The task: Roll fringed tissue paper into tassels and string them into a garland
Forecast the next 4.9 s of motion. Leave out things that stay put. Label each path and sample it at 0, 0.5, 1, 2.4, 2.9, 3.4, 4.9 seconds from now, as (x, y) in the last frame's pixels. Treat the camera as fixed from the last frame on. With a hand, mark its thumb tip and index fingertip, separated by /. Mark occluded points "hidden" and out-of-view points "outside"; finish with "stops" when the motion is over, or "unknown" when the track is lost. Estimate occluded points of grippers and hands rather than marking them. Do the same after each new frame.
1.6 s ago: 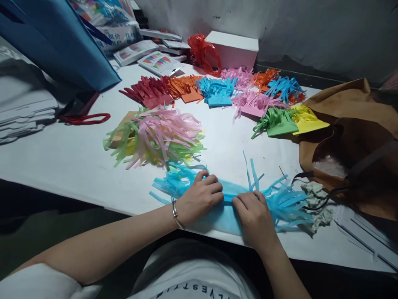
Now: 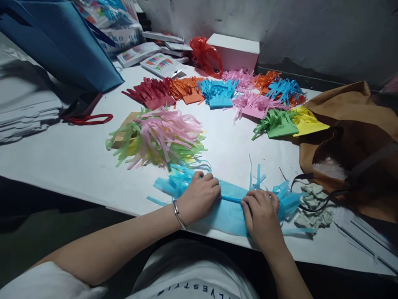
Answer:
blue fringed tissue paper sheet: (231, 199) (233, 197) (254, 174) (340, 237) hidden hidden (270, 265)
small clear plastic fastener: hidden hidden hidden hidden hidden (338, 166) (265, 244)
left hand: (219, 193)/(217, 198) (228, 198)/(221, 203) (230, 210)/(239, 208) (390, 237)/(356, 232) (336, 161)/(332, 155) (349, 169)/(333, 171) (271, 251)/(266, 246)
right hand: (245, 200)/(243, 204) (241, 201)/(236, 204) (287, 191)/(279, 189) (352, 229)/(345, 221) unknown

